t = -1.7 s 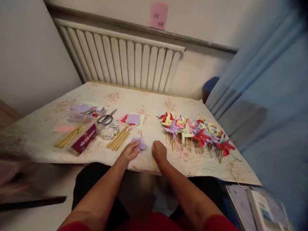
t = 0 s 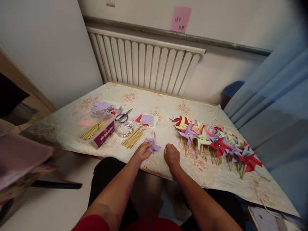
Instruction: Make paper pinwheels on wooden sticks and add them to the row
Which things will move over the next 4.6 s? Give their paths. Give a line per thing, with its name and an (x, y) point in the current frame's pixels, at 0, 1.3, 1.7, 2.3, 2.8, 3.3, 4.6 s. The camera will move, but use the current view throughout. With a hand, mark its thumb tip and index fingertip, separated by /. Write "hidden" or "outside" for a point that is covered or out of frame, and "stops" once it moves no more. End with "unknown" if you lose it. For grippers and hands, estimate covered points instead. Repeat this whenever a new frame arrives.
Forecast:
purple paper pinwheel head: (154, 144) (140, 161) (119, 168) (122, 166) (123, 166) (125, 164) (125, 164)
thin wooden stick: hidden hidden hidden hidden (150, 153) (163, 170) (169, 170)
left hand: (154, 143)/(155, 140) (139, 160)/(142, 155) (119, 168)/(120, 167) (120, 166)/(124, 162) (123, 167)/(125, 163) (125, 166)/(126, 161) (126, 165)/(126, 161)
right hand: (167, 148)/(167, 149) (160, 148)/(160, 149) (140, 148)/(137, 145) (137, 146)/(137, 146) (151, 153)/(149, 155) (160, 164)/(158, 154) (166, 160)/(167, 162)

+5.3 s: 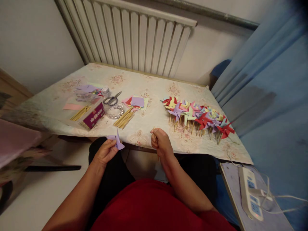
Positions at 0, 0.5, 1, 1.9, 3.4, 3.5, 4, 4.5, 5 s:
thin wooden stick: (154, 139) (154, 138) (154, 139) (156, 128) (155, 131) (157, 131) (157, 131) (157, 133) (158, 136)
right hand: (153, 131)/(152, 132) (154, 131)/(152, 132) (154, 132)/(153, 133) (157, 130)/(153, 127) (160, 135)/(156, 133) (161, 134)/(157, 132) (156, 130)/(155, 125) (155, 128)/(154, 127) (157, 128)/(156, 129)

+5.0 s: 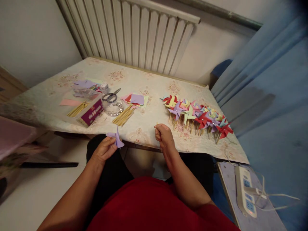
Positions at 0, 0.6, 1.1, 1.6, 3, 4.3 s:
purple paper pinwheel head: (117, 139) (117, 139) (117, 139) (117, 138) (123, 137) (122, 139)
right hand: (157, 127)/(156, 127) (157, 126)/(156, 127) (156, 128)/(155, 127) (157, 127)/(155, 128) (166, 133)/(164, 132) (164, 133)/(163, 133)

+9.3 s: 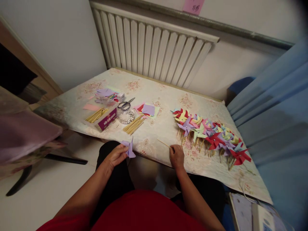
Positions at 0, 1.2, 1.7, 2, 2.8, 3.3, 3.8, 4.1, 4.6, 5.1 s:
right hand: (171, 148)/(170, 149) (171, 148)/(170, 148) (171, 148)/(170, 149) (171, 148)/(170, 149) (171, 148)/(170, 149) (171, 148)/(170, 149) (171, 148)/(170, 149) (171, 148)/(170, 149) (171, 148)/(170, 149) (160, 141)/(157, 142)

